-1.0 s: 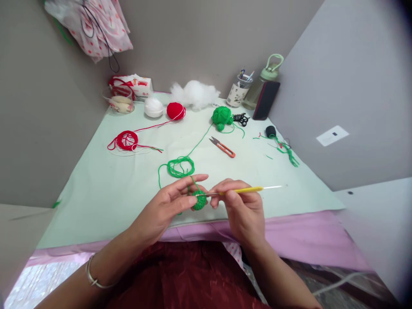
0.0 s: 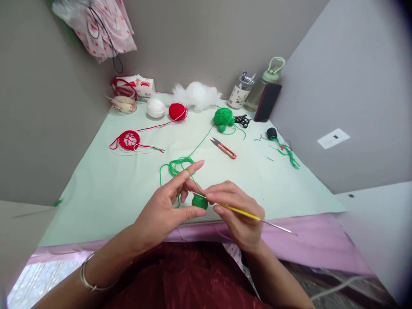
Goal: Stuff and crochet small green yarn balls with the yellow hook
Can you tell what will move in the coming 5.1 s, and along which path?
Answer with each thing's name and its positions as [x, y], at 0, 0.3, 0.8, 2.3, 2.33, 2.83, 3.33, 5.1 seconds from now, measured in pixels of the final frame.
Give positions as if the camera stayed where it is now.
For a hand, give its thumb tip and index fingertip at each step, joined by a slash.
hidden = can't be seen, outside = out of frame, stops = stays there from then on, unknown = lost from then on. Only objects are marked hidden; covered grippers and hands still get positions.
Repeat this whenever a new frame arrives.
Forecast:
yellow-handled crochet hook: [241, 212] [243, 202] [247, 189] [229, 249] [230, 250] [231, 250] [230, 247] [257, 233]
small green crocheted ball: [200, 202] [198, 196] [199, 199] [201, 200] [202, 200] [205, 207] [207, 207] [198, 204]
left hand: [208, 208]/[201, 163] [205, 202]/[201, 172] [206, 205]/[202, 170] [206, 204]/[198, 175] [205, 203]/[197, 175] [209, 206]/[202, 173] [210, 203]/[208, 179] [204, 200]/[201, 169]
right hand: [213, 206]/[208, 197] [221, 198]/[215, 196] [235, 190]/[221, 194] [211, 222]/[201, 224] [212, 224]/[201, 228] [215, 224]/[202, 225] [212, 216]/[201, 218] [232, 218]/[222, 214]

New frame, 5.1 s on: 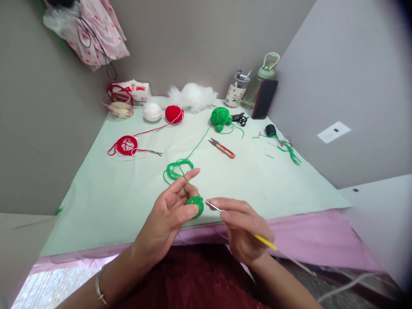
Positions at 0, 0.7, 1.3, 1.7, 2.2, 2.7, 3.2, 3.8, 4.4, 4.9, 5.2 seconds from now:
yellow-handled crochet hook: [255, 235] [249, 193] [247, 195] [249, 212] [248, 189] [255, 200] [262, 229] [256, 236] [266, 238] [258, 221] [239, 251]
small green crocheted ball: [195, 207] [193, 209] [208, 209] [204, 205] [202, 201] [198, 197] [201, 199] [211, 207] [202, 197] [199, 202] [197, 197]
left hand: [200, 203]/[197, 171] [198, 191]/[213, 182] [207, 197]/[213, 177] [216, 213]/[205, 173] [207, 205]/[202, 173] [201, 202]/[199, 176] [205, 201]/[202, 175] [213, 205]/[206, 172] [206, 200]/[195, 170] [203, 202]/[202, 188] [201, 197]/[201, 190]
right hand: [230, 221]/[218, 217] [231, 197]/[223, 197] [234, 196]/[227, 195] [227, 203]/[219, 202] [236, 190]/[226, 193] [235, 198]/[224, 198] [232, 214]/[217, 211] [222, 211]/[217, 207] [237, 221]/[219, 215] [224, 213]/[210, 212] [212, 213]/[201, 213]

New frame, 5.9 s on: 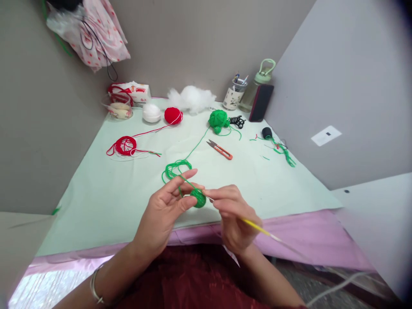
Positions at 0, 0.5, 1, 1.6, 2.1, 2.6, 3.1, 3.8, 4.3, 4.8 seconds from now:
yellow-handled crochet hook: [250, 223] [241, 191] [235, 232] [244, 230] [256, 233] [259, 202] [261, 192] [243, 199] [235, 217] [247, 186]
small green crocheted ball: [198, 198] [195, 200] [199, 199] [200, 205] [191, 201] [177, 195] [181, 188] [185, 193] [190, 194] [194, 195]
left hand: [198, 194]/[195, 172] [200, 195]/[195, 170] [204, 196]/[197, 169] [203, 196]/[205, 174] [201, 202]/[200, 170] [182, 196]/[190, 173] [186, 181]/[189, 179] [189, 184]/[191, 183] [193, 187]/[194, 180] [195, 188]/[197, 181]
right hand: [224, 206]/[212, 205] [220, 195]/[209, 195] [212, 210]/[204, 206] [217, 210]/[209, 205] [222, 214]/[214, 209] [248, 198]/[239, 196] [236, 188]/[229, 186] [212, 191]/[202, 187] [208, 196]/[196, 190] [220, 180]/[212, 178]

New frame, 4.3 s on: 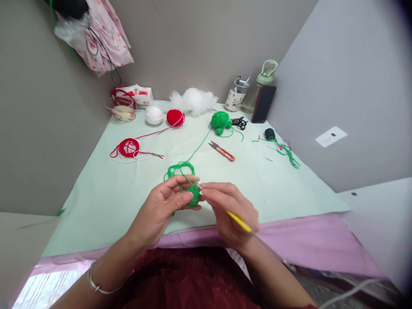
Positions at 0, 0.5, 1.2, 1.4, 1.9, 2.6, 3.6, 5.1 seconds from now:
yellow-handled crochet hook: [238, 221] [250, 189] [257, 193] [252, 195] [246, 191] [249, 206] [255, 189] [255, 201]
left hand: [196, 189]/[197, 182] [198, 190]/[200, 183] [199, 190]/[198, 185] [200, 190]/[200, 185] [202, 195]/[201, 171] [197, 183]/[201, 172] [196, 186]/[199, 183] [199, 191]/[201, 187]
right hand: [211, 198]/[199, 193] [222, 182]/[215, 180] [226, 188]/[219, 186] [222, 190]/[216, 188] [219, 189]/[212, 188] [223, 195]/[217, 190] [232, 185]/[224, 184] [229, 194]/[220, 192]

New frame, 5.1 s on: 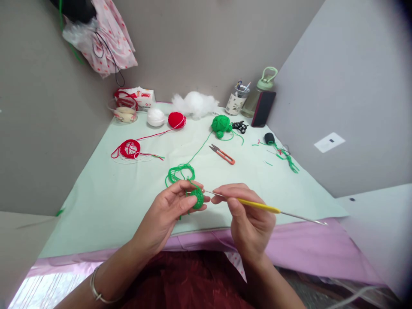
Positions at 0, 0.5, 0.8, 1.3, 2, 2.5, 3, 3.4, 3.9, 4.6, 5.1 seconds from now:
yellow-handled crochet hook: [256, 205] [255, 205] [254, 205] [249, 211] [247, 207] [261, 208] [256, 209] [256, 208] [253, 203] [243, 203] [242, 198]
left hand: [200, 194]/[202, 190] [200, 194]/[199, 193] [201, 195]/[199, 194] [201, 198]/[197, 168] [203, 199]/[200, 178] [201, 201]/[197, 175] [201, 202]/[196, 173] [201, 203]/[195, 173] [203, 206]/[195, 171] [203, 201]/[186, 163] [204, 202]/[187, 165]
right hand: [230, 198]/[222, 196] [227, 197]/[220, 196] [225, 198]/[218, 195] [221, 203]/[213, 199] [221, 195]/[215, 194] [234, 200]/[225, 198] [229, 201]/[221, 200] [229, 201]/[221, 200] [230, 200]/[221, 200] [228, 198]/[221, 198] [230, 194]/[221, 196]

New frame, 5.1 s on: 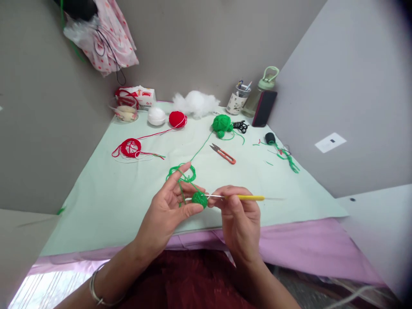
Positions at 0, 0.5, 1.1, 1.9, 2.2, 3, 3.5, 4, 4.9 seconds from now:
yellow-handled crochet hook: [245, 197] [237, 209] [243, 185] [250, 193] [250, 219] [242, 246] [246, 252] [254, 245] [255, 223]
small green crocheted ball: [200, 200] [203, 210] [239, 207] [221, 205] [206, 198] [204, 198] [199, 195] [197, 195] [199, 202]
left hand: [206, 202]/[189, 164] [209, 210]/[192, 166] [147, 149]/[147, 159] [192, 190]/[206, 197] [218, 206]/[212, 178] [211, 200]/[201, 172] [206, 198]/[196, 172] [201, 199]/[197, 177] [204, 200]/[198, 177]
right hand: [232, 194]/[223, 195] [215, 202]/[208, 201] [239, 186]/[234, 193] [227, 191]/[220, 192] [218, 201]/[210, 199] [216, 219]/[212, 216] [216, 226]/[212, 221] [222, 219]/[212, 214] [221, 210]/[210, 207]

